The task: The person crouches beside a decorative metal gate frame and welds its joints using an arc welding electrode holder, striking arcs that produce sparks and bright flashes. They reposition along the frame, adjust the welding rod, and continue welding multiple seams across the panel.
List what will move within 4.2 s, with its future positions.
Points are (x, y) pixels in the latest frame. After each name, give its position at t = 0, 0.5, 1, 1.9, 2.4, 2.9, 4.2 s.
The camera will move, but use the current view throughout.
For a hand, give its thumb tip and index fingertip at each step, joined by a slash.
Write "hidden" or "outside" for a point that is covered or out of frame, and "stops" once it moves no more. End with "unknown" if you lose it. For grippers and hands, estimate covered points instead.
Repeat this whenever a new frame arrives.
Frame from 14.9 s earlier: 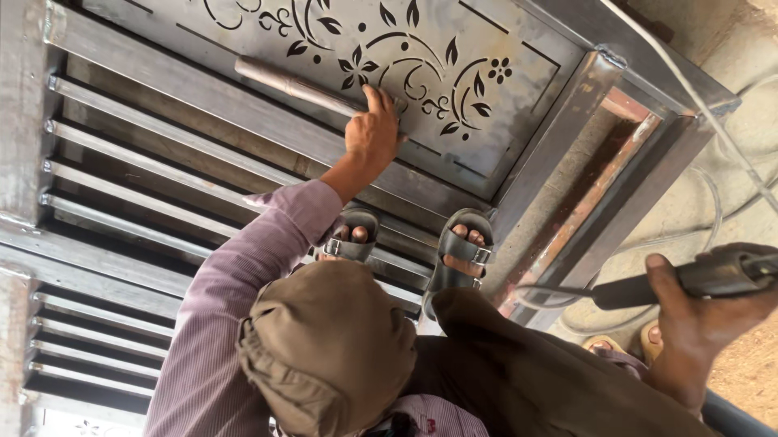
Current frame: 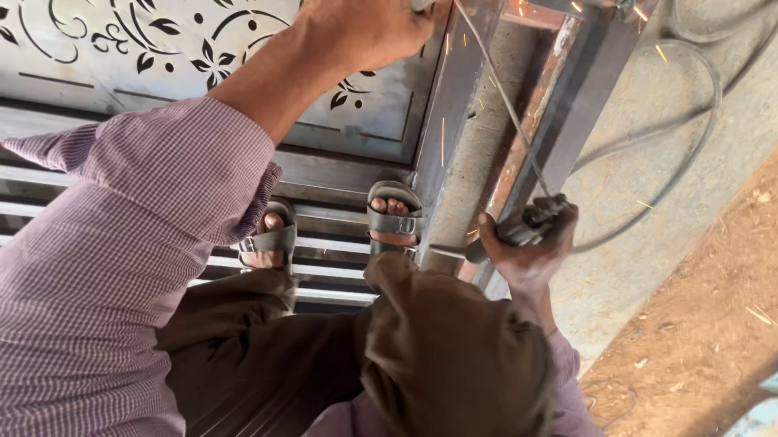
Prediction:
black electrode holder: (520, 227) (470, 184) (468, 169) (466, 184) (487, 230) (477, 278) (467, 256)
thin welding rod: (502, 95) (461, 78) (463, 70) (459, 87) (468, 105) (462, 159) (454, 180)
right hand: (481, 216)/(538, 205) (451, 181)/(487, 167) (450, 170)/(483, 150) (447, 173)/(479, 165) (458, 220)/(507, 209) (450, 262)/(495, 256) (445, 249)/(479, 236)

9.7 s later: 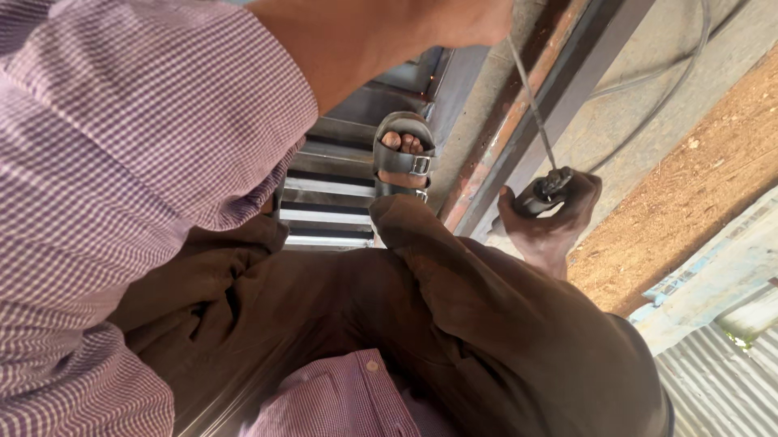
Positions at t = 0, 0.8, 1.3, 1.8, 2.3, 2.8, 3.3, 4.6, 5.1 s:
black electrode holder: (540, 197) (528, 175) (558, 181) (633, 240) (618, 215) (610, 183) (605, 180) (631, 207) (603, 188)
thin welding rod: (532, 103) (515, 87) (555, 51) (608, 105) (538, 124) (519, 113) (518, 114) (542, 126) (519, 117)
small hammer: hidden hidden hidden outside (453, 86) (447, 65) (451, 63) (449, 81) (456, 89)
right hand: (506, 189)/(551, 179) (497, 174)/(545, 153) (521, 168)/(580, 151) (591, 230)/(655, 210) (580, 220)/(621, 187) (574, 197)/(603, 148) (573, 193)/(602, 152) (601, 218)/(633, 181) (576, 198)/(598, 157)

